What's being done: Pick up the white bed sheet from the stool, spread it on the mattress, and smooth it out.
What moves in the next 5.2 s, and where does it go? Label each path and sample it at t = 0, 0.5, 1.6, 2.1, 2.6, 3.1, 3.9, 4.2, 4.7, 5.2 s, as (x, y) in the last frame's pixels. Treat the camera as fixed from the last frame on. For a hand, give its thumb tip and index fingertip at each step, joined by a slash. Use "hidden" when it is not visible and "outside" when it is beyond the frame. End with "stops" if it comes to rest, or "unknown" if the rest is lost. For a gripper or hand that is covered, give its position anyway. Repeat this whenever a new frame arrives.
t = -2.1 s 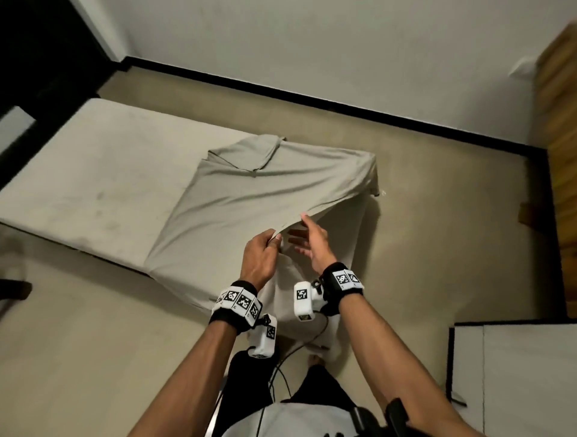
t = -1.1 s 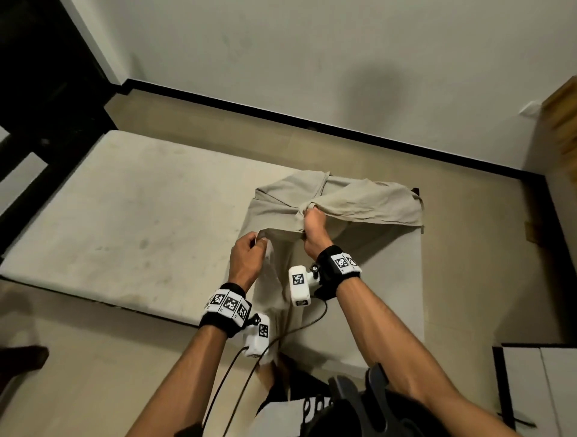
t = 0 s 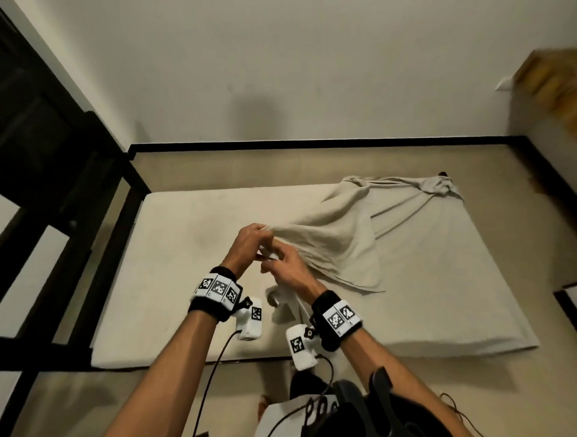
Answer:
white bed sheet: (401, 261) (333, 247) (207, 260) (195, 261) (161, 246) (95, 254) (115, 250) (114, 247) (61, 225) (79, 229)
left hand: (271, 239)/(274, 241) (195, 224)/(197, 229) (116, 223)/(123, 220) (91, 182)/(95, 194) (47, 179)/(58, 174) (27, 220)/(23, 214) (31, 203)/(35, 200) (33, 206)/(35, 200) (29, 181)/(43, 181) (42, 184)/(31, 183)
right hand: (269, 267)/(256, 243) (189, 250)/(185, 233) (82, 253)/(87, 244) (82, 266)/(68, 253) (84, 251)/(72, 244) (27, 257)/(35, 255) (42, 264)/(49, 270) (52, 263)/(46, 262) (23, 263)/(10, 258) (36, 286)/(27, 283)

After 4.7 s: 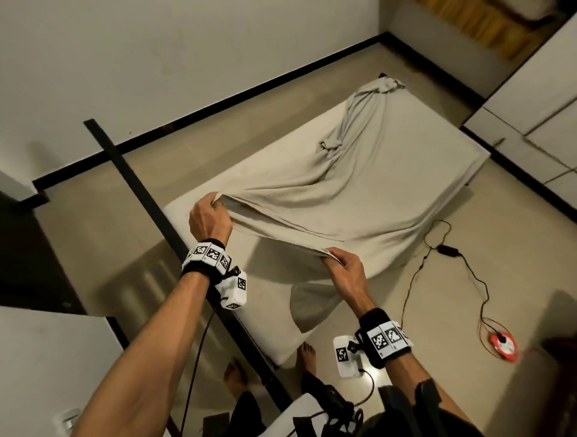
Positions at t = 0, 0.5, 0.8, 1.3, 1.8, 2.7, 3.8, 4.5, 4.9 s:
white bed sheet: (370, 185) (381, 180) (387, 173) (347, 157) (340, 149) (354, 162) (333, 157) (325, 160) (322, 177)
left hand: (212, 200)/(217, 196) (236, 193)/(236, 194) (251, 211)/(252, 204) (217, 168)/(221, 167) (235, 150)/(237, 152) (217, 158)/(227, 156) (231, 145)/(233, 151) (225, 148)/(223, 153) (233, 156)/(228, 163)
right hand: (325, 254)/(316, 256) (340, 267)/(331, 270) (339, 253)/(329, 251) (326, 246)/(318, 234) (325, 234)/(315, 230) (337, 261)/(329, 256) (312, 259)/(308, 257) (312, 267)/(310, 265) (305, 311)/(307, 320)

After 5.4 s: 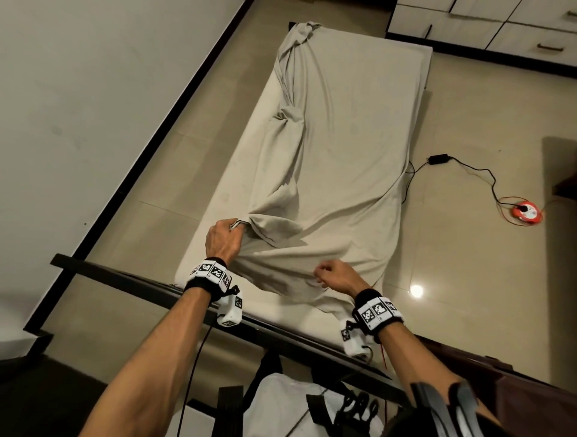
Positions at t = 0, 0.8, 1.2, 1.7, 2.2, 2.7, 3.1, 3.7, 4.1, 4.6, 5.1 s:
white bed sheet: (334, 176) (335, 161) (321, 165) (313, 167) (314, 162) (304, 155) (290, 155) (285, 178) (283, 186) (294, 195) (300, 203)
left hand: (242, 223)/(234, 238) (197, 232)/(201, 219) (203, 230)/(199, 232) (139, 212)/(148, 204) (157, 223)/(155, 221) (133, 223)/(135, 225) (108, 213)/(115, 223) (132, 236)/(128, 239) (117, 224)/(115, 221) (154, 235)/(152, 234) (210, 242)/(212, 245)
right hand: (313, 271)/(314, 280) (211, 228)/(220, 230) (185, 252)/(193, 255) (191, 230)/(197, 228) (164, 209)/(168, 208) (144, 214)/(146, 218) (119, 222)/(120, 221) (144, 243)/(145, 240) (180, 244)/(182, 242) (197, 245)/(197, 246) (255, 256)/(253, 257)

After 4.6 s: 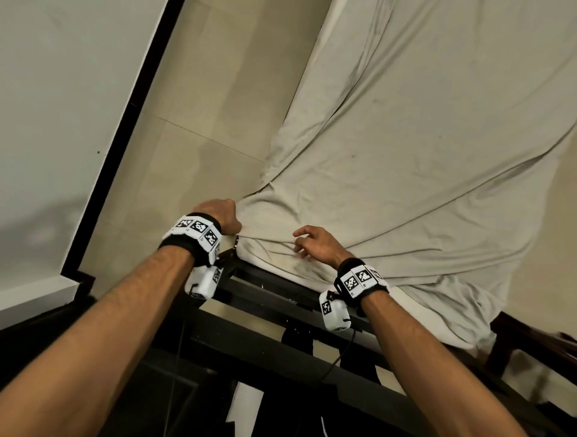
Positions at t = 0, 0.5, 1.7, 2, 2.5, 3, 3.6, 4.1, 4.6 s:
white bed sheet: (419, 149) (414, 156) (414, 156) (414, 156) (412, 179) (419, 197) (431, 179) (424, 188) (429, 185)
left hand: (236, 227)/(229, 220) (321, 239)/(318, 239) (524, 298)/(506, 286) (538, 300)/(522, 290) (539, 315)/(531, 314) (519, 325)/(491, 315) (513, 303)/(528, 306) (496, 296)/(501, 303) (514, 329)/(527, 336)
right hand: (298, 241)/(294, 238) (380, 259)/(376, 259) outside/(573, 330) (560, 350)/(550, 349) (509, 327)/(499, 318) (541, 317)/(536, 308) (545, 309)/(546, 315) (525, 298)/(516, 293) (521, 273)/(521, 266)

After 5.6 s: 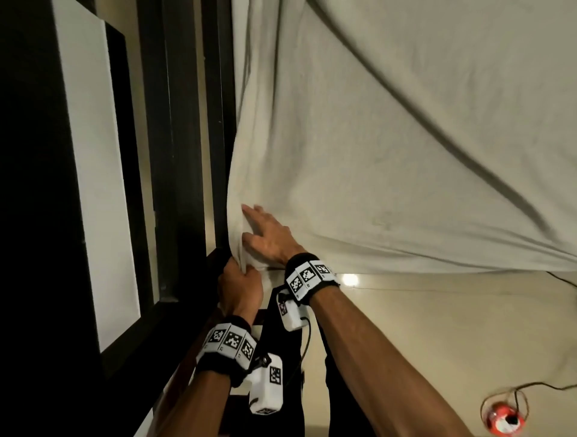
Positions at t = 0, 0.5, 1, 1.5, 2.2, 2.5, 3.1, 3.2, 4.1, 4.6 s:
white bed sheet: (397, 135) (395, 147) (420, 157) (441, 118) (515, 79) (501, 97) (442, 181) (442, 182) (419, 179) (375, 182)
left hand: (248, 266)/(237, 249) (261, 275)/(245, 263) (303, 279)/(300, 258) (298, 272)/(293, 247) (307, 272)/(309, 247) (307, 279)/(306, 254) (308, 287)/(305, 264) (305, 280)/(305, 266) (295, 291)/(295, 287) (270, 264)/(245, 245)
right hand: (242, 236)/(244, 206) (258, 246)/(252, 221) (326, 263)/(329, 244) (330, 258)/(336, 237) (355, 266)/(362, 238) (365, 270)/(364, 241) (366, 265)/(365, 247) (369, 258)/(366, 252) (359, 277)/(352, 274) (285, 244)/(291, 233)

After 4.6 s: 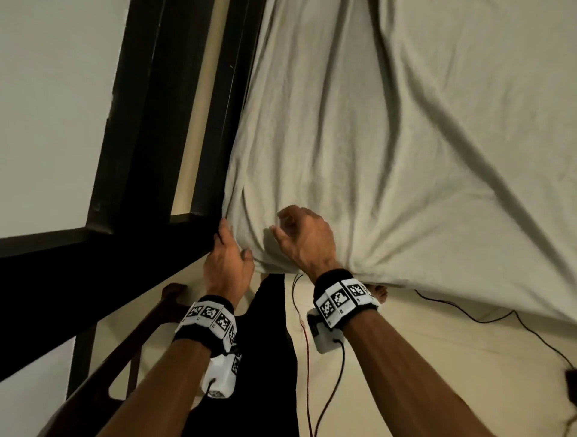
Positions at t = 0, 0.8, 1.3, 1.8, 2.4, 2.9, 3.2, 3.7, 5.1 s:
white bed sheet: (406, 144) (394, 139) (409, 130) (411, 127) (388, 152) (387, 156) (387, 163) (404, 154) outside
left hand: (248, 251)/(224, 222) (237, 264)/(232, 263) (256, 255)/(243, 234) (238, 250)/(241, 245) (240, 243)/(235, 236) (235, 262)/(232, 261) (229, 272)/(228, 265) (214, 284)/(211, 280) (329, 115)/(322, 125)
right hand: (272, 227)/(280, 218) (230, 222)/(224, 221) (250, 210)/(255, 206) (284, 219)/(282, 218) (264, 237)/(259, 233) (253, 260)/(254, 260) (256, 265)/(254, 268) (268, 269)/(263, 257) (391, 191)/(385, 174)

